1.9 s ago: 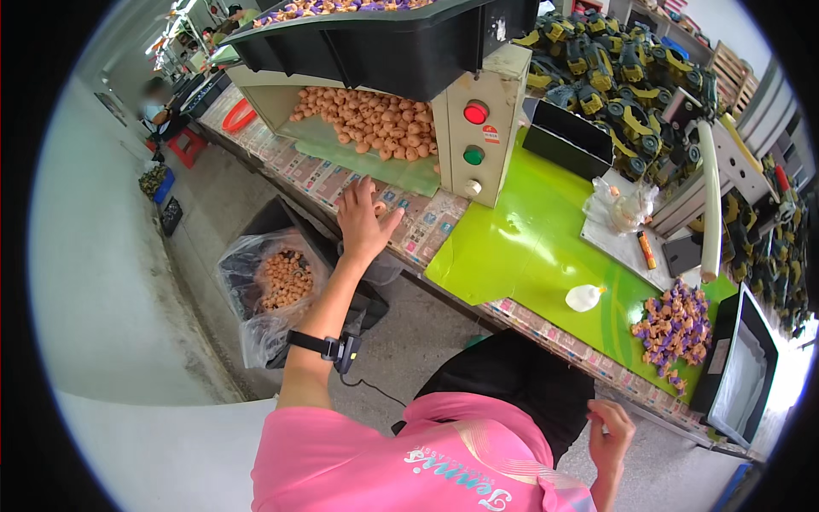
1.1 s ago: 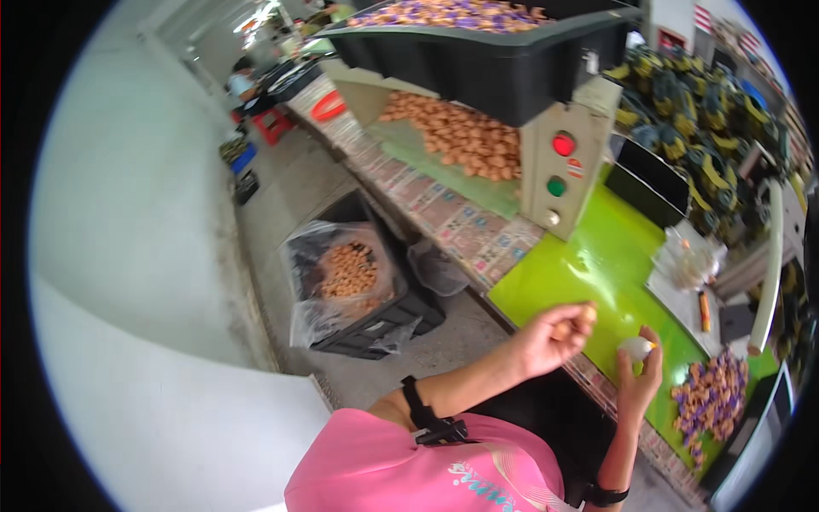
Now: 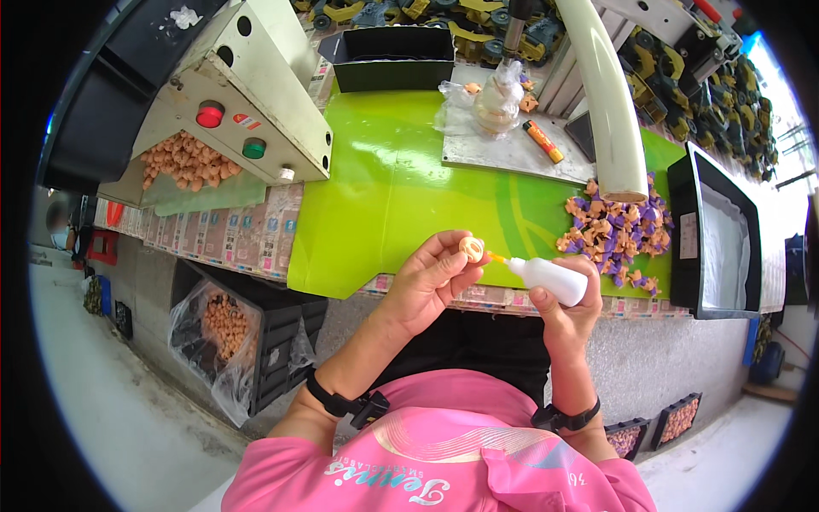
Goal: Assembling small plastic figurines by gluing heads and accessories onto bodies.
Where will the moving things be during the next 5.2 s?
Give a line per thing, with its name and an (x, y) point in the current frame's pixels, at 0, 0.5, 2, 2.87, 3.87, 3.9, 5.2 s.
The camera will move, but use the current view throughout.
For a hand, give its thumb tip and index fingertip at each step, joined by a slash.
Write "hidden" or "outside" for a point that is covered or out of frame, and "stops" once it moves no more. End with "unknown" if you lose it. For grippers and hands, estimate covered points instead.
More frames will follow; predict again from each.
white glue bottle with yellow nozzle: (550, 279) (544, 276) (547, 284) (496, 226) stops
peach figurine head: (471, 248) (474, 252) (474, 254) (438, 248) (487, 279) (487, 280) (391, 198)
purple and peach figurine body: hidden hidden hidden hidden (510, 287) (510, 288) (377, 184)
left hand: (458, 255)/(469, 236) (464, 258)/(474, 237) (466, 263)/(472, 240) (427, 264)/(428, 230) (474, 282)/(494, 261) (474, 283)/(494, 262) (377, 200)/(392, 182)
right hand: (528, 288)/(556, 266) (527, 282)/(549, 263) (530, 288)/(552, 273) (528, 243)/(545, 208) (512, 295)/(510, 276) (513, 295)/(509, 279) (559, 27)/(556, 31)

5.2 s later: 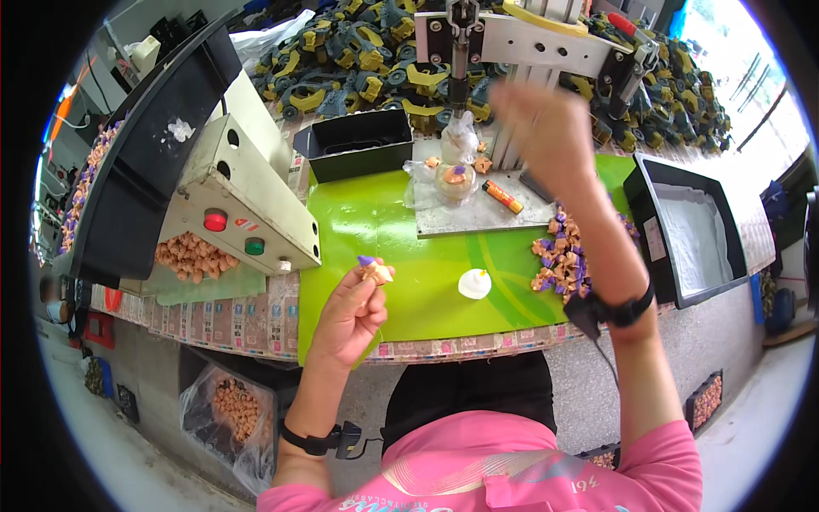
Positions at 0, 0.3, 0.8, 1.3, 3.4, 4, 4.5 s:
white glue bottle with yellow nozzle: (475, 283) (475, 283) (475, 283) (475, 283) (517, 300) (521, 301) (523, 294)
assembled peach and purple figurine: (457, 174) (440, 168) (704, 280) hidden hidden hidden hidden
peach figurine head: (381, 274) (403, 227) (422, 193) (454, 179) hidden hidden hidden
purple and peach figurine body: (367, 264) (399, 212) (418, 179) hidden hidden hidden hidden
left hand: (370, 278)/(380, 260) (389, 231)/(401, 218) (421, 197)/(424, 197) (458, 180)/(454, 168) (442, 297)/(450, 279) (445, 298)/(451, 281) (443, 299)/(443, 280)
right hand: (495, 99)/(495, 101) (442, 184)/(443, 169) (704, 282)/(706, 284) (607, 156)/(606, 140) (502, 308)/(518, 288) (506, 306)/(521, 290) (505, 301)/(524, 283)

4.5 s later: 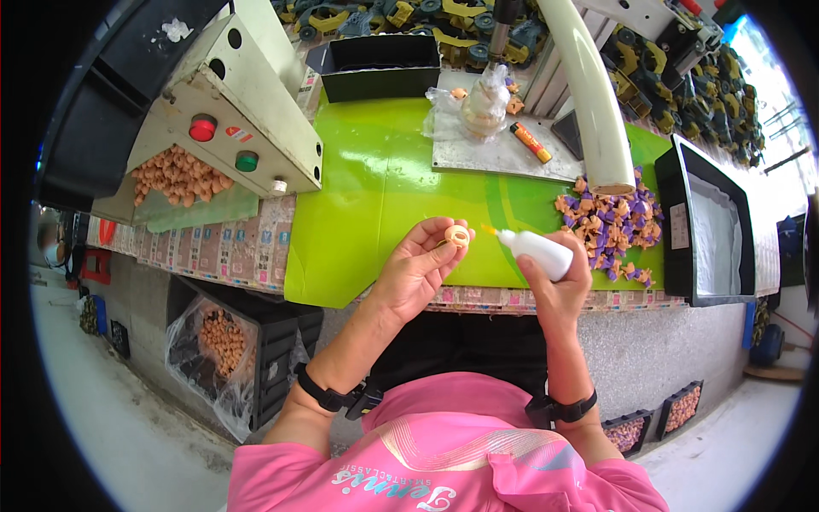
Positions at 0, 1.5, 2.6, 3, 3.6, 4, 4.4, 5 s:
white glue bottle with yellow nozzle: (539, 252) (490, 218) stops
long cream press lever: (590, 87) (590, 87) (590, 87) (590, 87) (590, 87) (590, 87) (590, 87) outside
peach figurine head: (457, 237) (476, 268) (433, 238) (407, 204) (418, 135) (480, 111) (479, 117) hidden
purple and peach figurine body: hidden (497, 268) (441, 222) (401, 187) (407, 122) (447, 113) (484, 107) hidden
left hand: (448, 244)/(451, 223) (468, 274)/(475, 253) (419, 236)/(422, 230) (396, 205)/(407, 187) (403, 132)/(413, 129) (490, 109)/(479, 106) (483, 122)/(473, 109) (486, 123)/(471, 112)
right hand: (517, 256)/(540, 240) (496, 279)/(501, 259) outside (479, 138)/(475, 124) (702, 258)/(704, 264) (697, 230)/(699, 228) outside outside

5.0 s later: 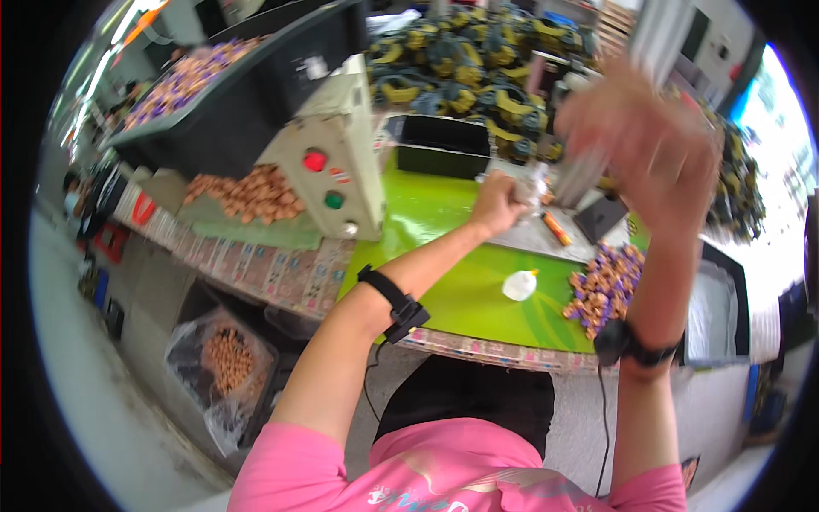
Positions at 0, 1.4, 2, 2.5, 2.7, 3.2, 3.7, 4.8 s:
white glue bottle with yellow nozzle: (520, 285) (520, 285) (520, 285) (520, 285) (520, 285) (533, 288) (558, 317) (549, 333)
long cream press lever: (582, 87) (604, 168) stops
peach figurine head: hidden hidden hidden hidden hidden hidden (479, 291) (493, 318)
peach figurine head: hidden hidden hidden (439, 257) (438, 258) (437, 238) (435, 252) (435, 252)
left hand: (526, 208)/(516, 196) (310, 206)/(299, 192) (292, 219)/(282, 211) (455, 293)/(453, 269) (446, 272)/(448, 252) (444, 243)/(438, 227) (464, 281)/(479, 278) (487, 319)/(495, 310)
right hand: (600, 121)/(591, 112) (559, 339)/(557, 324) (553, 338)/(550, 330) (548, 314)/(548, 300) (536, 306)/(558, 272) (520, 293)/(533, 271) (539, 330)/(560, 294) (537, 341)/(556, 328)

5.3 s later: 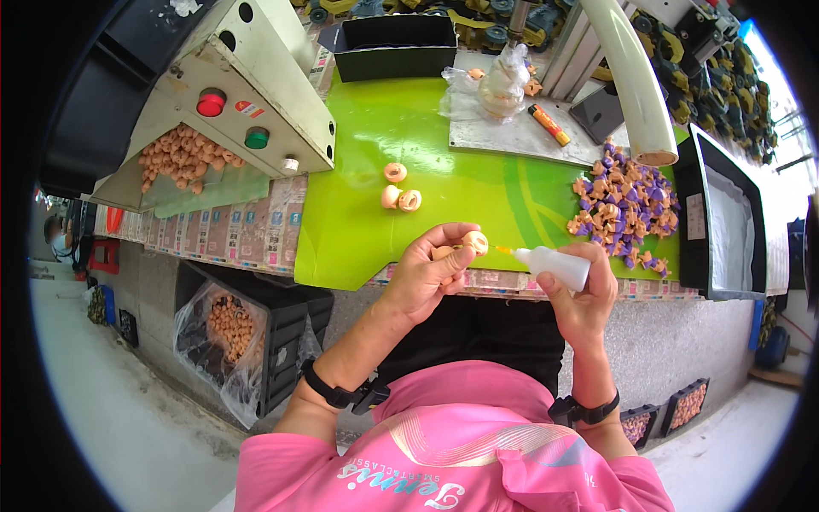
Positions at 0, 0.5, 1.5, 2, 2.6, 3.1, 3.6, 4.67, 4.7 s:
white glue bottle with yellow nozzle: (555, 266) (529, 220) (508, 203) stops
peach figurine head: (475, 243) (468, 241) (465, 240) (484, 247) (491, 261) (494, 259) (434, 214) (440, 105) (449, 102)
purple and peach figurine body: hidden hidden hidden (548, 215) (514, 263) (512, 263) (440, 197) (433, 90) (443, 85)
peach figurine head: (443, 253) (435, 255) (433, 255) (449, 258) (458, 264) (460, 263) (412, 242) hidden hidden
peach figurine head: hidden hidden (440, 279) (452, 284) hidden hidden (408, 266) hidden hidden
left hand: (468, 248)/(475, 231) (461, 256)/(463, 227) (456, 253)/(460, 227) (474, 252)/(485, 230) (487, 265)/(493, 251) (491, 266)/(492, 253) (419, 212)/(437, 202) (424, 98)/(434, 100) (438, 91)/(446, 95)
right hand: (539, 273)/(563, 256) (515, 231)/(533, 208) (577, 189)/(579, 180) (568, 209)/(547, 194) (521, 270)/(521, 253) (521, 268)/(520, 250) unknown

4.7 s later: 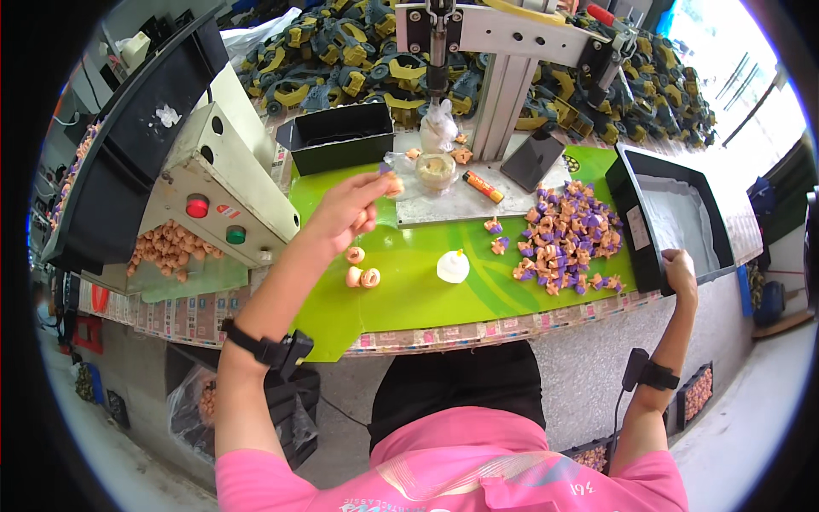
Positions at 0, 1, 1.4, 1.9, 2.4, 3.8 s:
white glue bottle with yellow nozzle: (452, 266) (452, 266) (452, 266) (452, 271) (507, 304) (480, 280)
long cream press lever: hidden outside (484, 92) (498, 134) stops
peach figurine head: (393, 186) (441, 164) hidden hidden hidden hidden
purple and peach figurine body: (385, 172) (443, 155) hidden hidden hidden hidden
peach figurine head: hidden hidden hidden (412, 291) (434, 298) (429, 295)
peach figurine head: hidden hidden hidden (398, 328) (416, 333) hidden
left hand: (382, 178)/(389, 179) (446, 169)/(437, 160) (429, 183)/(420, 171) (403, 291)/(419, 274) (428, 305)/(434, 283) (429, 309)/(424, 283)
right hand: (664, 257)/(663, 254) outside (456, 180)/(444, 127) (449, 287)/(458, 251) (486, 314)/(509, 291) (468, 291)/(481, 266)

